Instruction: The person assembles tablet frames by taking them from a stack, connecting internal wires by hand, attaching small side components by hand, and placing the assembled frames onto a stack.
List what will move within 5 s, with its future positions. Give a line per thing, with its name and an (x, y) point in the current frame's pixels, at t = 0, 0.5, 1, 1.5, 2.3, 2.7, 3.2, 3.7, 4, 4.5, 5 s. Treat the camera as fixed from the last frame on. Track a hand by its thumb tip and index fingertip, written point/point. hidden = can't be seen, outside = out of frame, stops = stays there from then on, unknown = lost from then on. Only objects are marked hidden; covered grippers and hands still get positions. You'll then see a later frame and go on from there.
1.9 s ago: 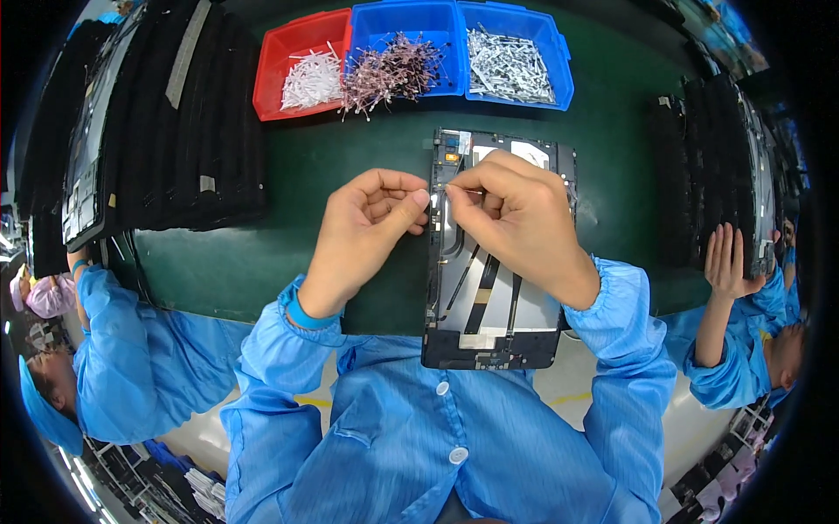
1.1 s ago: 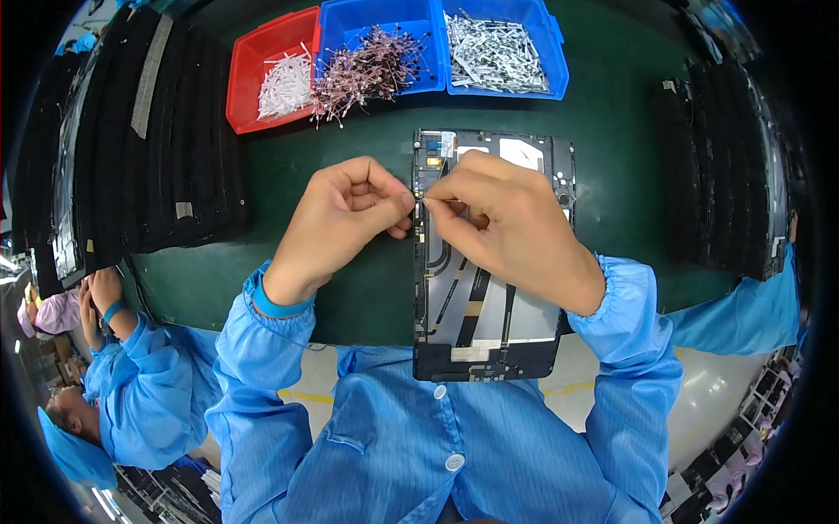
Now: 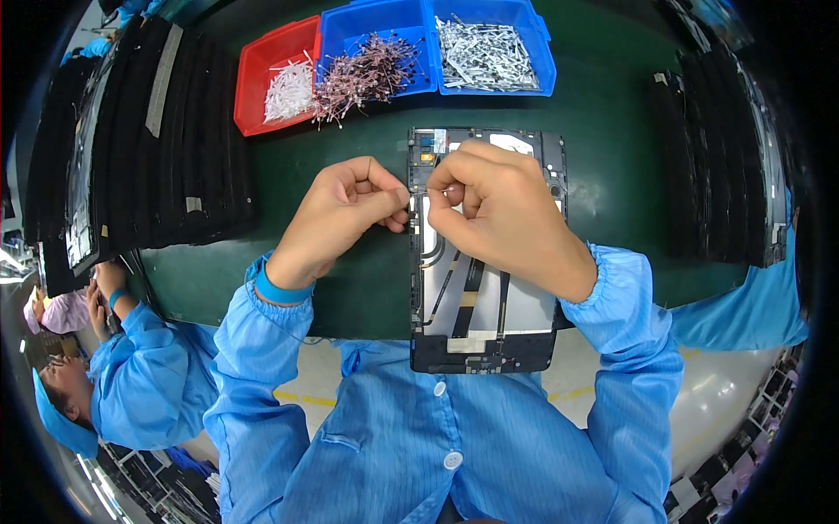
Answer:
black and silver tablet frame: (485, 257) (485, 257) (485, 257) (485, 257) (485, 257) (485, 257) (485, 257) (487, 256) (459, 256) (410, 168) (533, 94)
small silver side key strip: hidden hidden hidden (481, 56) (453, 96) (462, 127) (468, 191) (548, 183) (574, 159) (748, 274) (622, 343)
white backing paper strip: hidden hidden hidden hidden hidden (461, 142) (399, 109) hidden hidden hidden hidden
left hand: (401, 196)/(398, 197) (410, 192)/(404, 193) (423, 191)/(411, 187) (402, 177)/(395, 178) (435, 91)/(436, 92) (460, 155)/(454, 143) (367, 105)/(373, 109) (425, 242)/(403, 243) (401, 242)/(390, 238) (456, 256)/(464, 252) (479, 190)/(484, 96)
right hand: (437, 199)/(441, 190) (445, 203)/(451, 196) (485, 63)/(486, 62) (484, 60)/(491, 59) (471, 114)/(471, 104) (472, 134)/(467, 122) (483, 188)/(487, 185) (558, 181)/(552, 180) (583, 159)/(579, 160) (785, 278)/(739, 257) (644, 349)/(650, 316)

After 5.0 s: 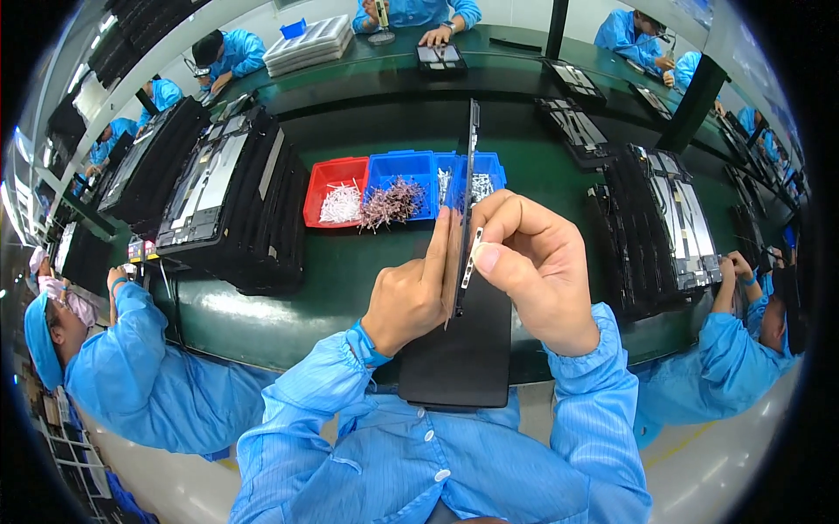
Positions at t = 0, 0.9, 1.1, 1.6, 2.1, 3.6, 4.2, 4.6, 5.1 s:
black and silver tablet frame: (465, 210) (475, 220) (479, 222) (481, 224) (469, 219) (538, 242) (526, 220) (518, 217) (504, 217)
black and silver tablet frame: (573, 128) (573, 128) (573, 128) (573, 128) (573, 128) (573, 128) (573, 128) (573, 128) (454, 117)
black and silver tablet frame: hidden hidden hidden hidden hidden (454, 325) (462, 322) (440, 320) (420, 312)
small silver side key strip: (472, 258) (479, 268) (484, 270) (494, 274) (483, 273) hidden hidden hidden hidden
left hand: (449, 269)/(447, 213) (458, 277)/(449, 219) (458, 278)/(451, 218) (462, 281)/(450, 217) (455, 284)/(452, 219) (412, 275)/(408, 249) (486, 413)/(517, 379) (462, 409)/(486, 379) (370, 250)/(366, 231)
right hand: (478, 256)/(483, 252) (485, 268)/(493, 269) (490, 265)/(496, 268) (499, 257)/(502, 249) (496, 287)/(506, 222) (591, 243)/(607, 219) (521, 222)/(566, 184) (524, 239)/(566, 186) (509, 126)/(518, 137)

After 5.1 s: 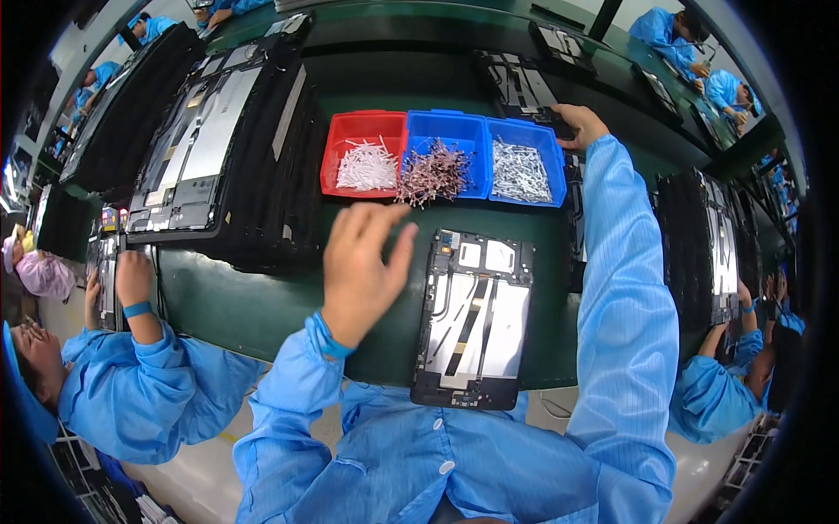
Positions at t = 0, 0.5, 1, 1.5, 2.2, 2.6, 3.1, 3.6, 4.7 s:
black and silver tablet frame: (520, 85) (538, 53) (565, 281) (484, 319) (474, 325) (473, 329) (478, 322) stops
black foam sheet: (524, 115) (520, 82) (517, 340) (458, 417) (450, 429) (440, 426) hidden hidden hidden
thin pink wire: hidden hidden (418, 200) (406, 236) (444, 328) (443, 345) (448, 324) (451, 308) (436, 271)
left hand: (406, 232)/(406, 210) (424, 224)/(416, 218) (422, 209)/(415, 207) (385, 252)/(384, 249) (438, 338)/(439, 332) (434, 347)/(436, 341) (442, 323)/(443, 322) (440, 316)/(446, 306) (422, 272)/(422, 269)
right hand: (554, 101)/(560, 114) (573, 68)/(565, 72) (633, 340)/(618, 331) (520, 388)/(523, 370) (511, 360)/(538, 324) (499, 384)/(530, 346) (518, 351)/(541, 322) (459, 328)/(458, 303) (451, 281)/(452, 275)

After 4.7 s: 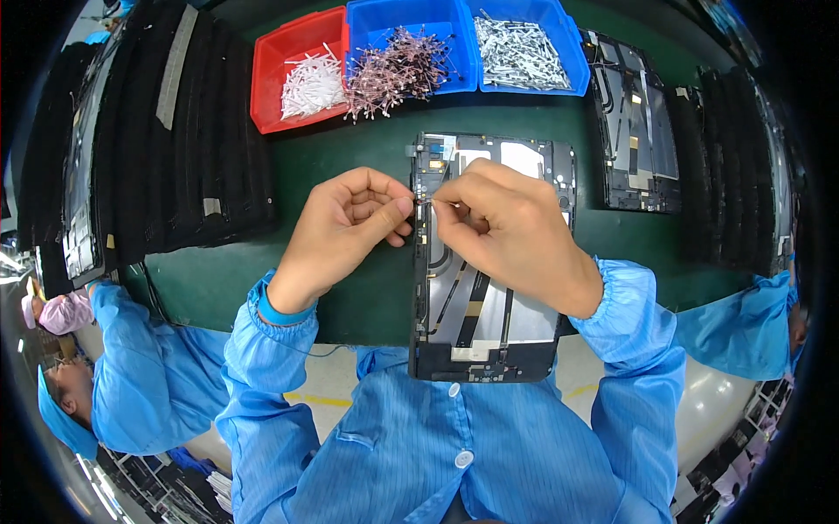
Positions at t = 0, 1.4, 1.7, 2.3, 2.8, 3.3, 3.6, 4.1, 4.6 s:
small silver side key strip: hidden hidden hidden hidden hidden hidden (524, 45) (467, 142) (467, 160)
left hand: (407, 204)/(408, 198) (406, 210)/(400, 206) (409, 201)/(404, 202) (404, 209)/(401, 205) (422, 199)/(411, 191) (426, 201)/(414, 197) (415, 198)/(408, 193) (460, 159)/(450, 134) (414, 135)/(405, 121)
right hand: (446, 213)/(446, 205) (441, 223)/(453, 213) (442, 221)/(454, 214) (443, 221)/(444, 212) (453, 212)/(466, 206) (525, 68)/(530, 63) (526, 44)/(529, 37) (489, 158)/(484, 145) (527, 43)/(528, 30)

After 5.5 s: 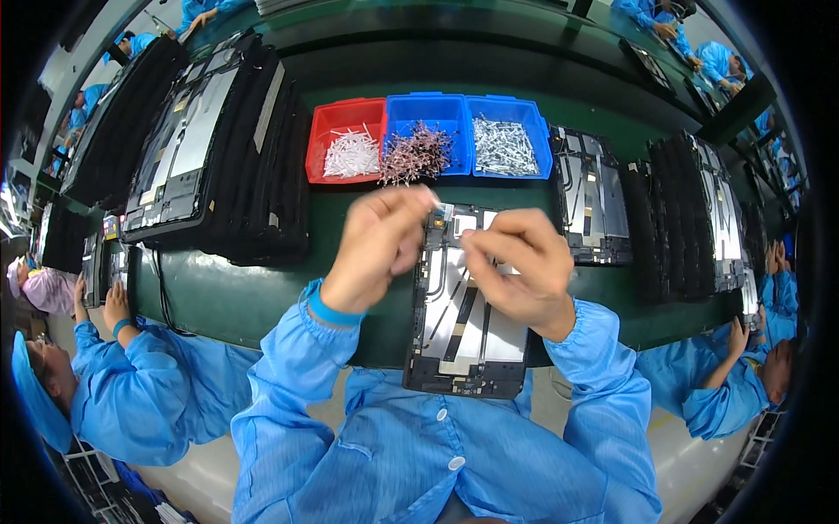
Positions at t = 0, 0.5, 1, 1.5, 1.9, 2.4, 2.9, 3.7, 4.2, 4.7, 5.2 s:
black and silver tablet frame: (471, 301) (475, 300) (458, 299) (514, 185) (515, 190) (515, 200) (517, 202) (532, 208) (492, 301) (495, 302) (620, 219)
black foam sheet: hidden hidden (505, 356) (505, 356) (505, 356) (505, 356) (505, 356) (505, 356) (505, 356) (483, 384) hidden
small silver side key strip: (461, 238) (512, 250) (596, 200) (580, 280) (571, 282) (569, 293) (574, 297) (546, 269) hidden hidden hidden
left hand: (426, 192)/(431, 209) (434, 285)/(411, 283) (442, 299)/(439, 295) (481, 263)/(483, 262) (492, 253)/(500, 192) (487, 264)/(490, 192) (489, 264)/(487, 248) (493, 268)/(502, 186) (455, 306)/(436, 267) (444, 327)/(426, 284) (416, 176)/(411, 165)
right hand: (474, 240)/(476, 233) (521, 244)/(520, 245) (610, 192)/(600, 197) (589, 282)/(586, 274) (581, 278)/(581, 273) (577, 287)/(581, 287) (585, 276)/(581, 264) (590, 341)/(610, 264) (551, 314)/(558, 282) (543, 338)/(557, 302) (655, 243)/(658, 224)

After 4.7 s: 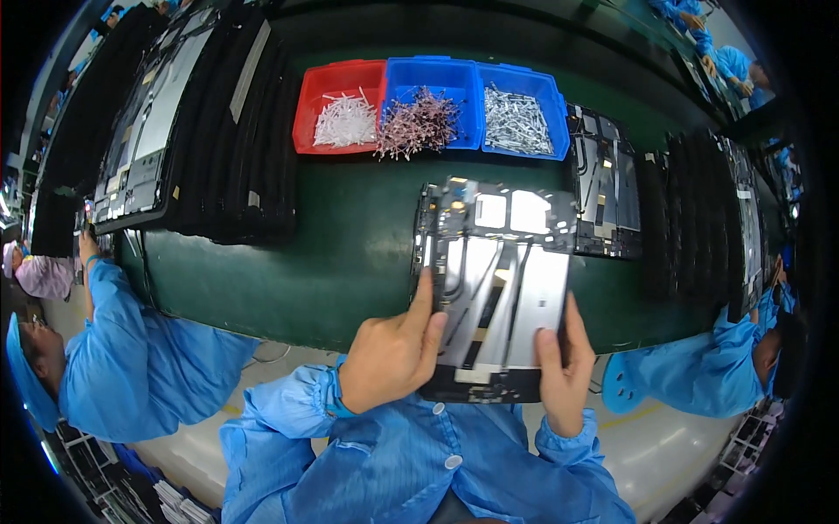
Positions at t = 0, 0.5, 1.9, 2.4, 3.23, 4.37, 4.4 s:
black and silver tablet frame: (496, 291) (631, 211) (606, 187) stops
left hand: (440, 316)/(422, 268) (417, 148)/(411, 135) (417, 239)/(419, 224) (404, 238)/(404, 210) (410, 237)/(404, 237) stops
right hand: (544, 332)/(561, 294) (666, 241)/(669, 221) (441, 250)/(439, 234) stops

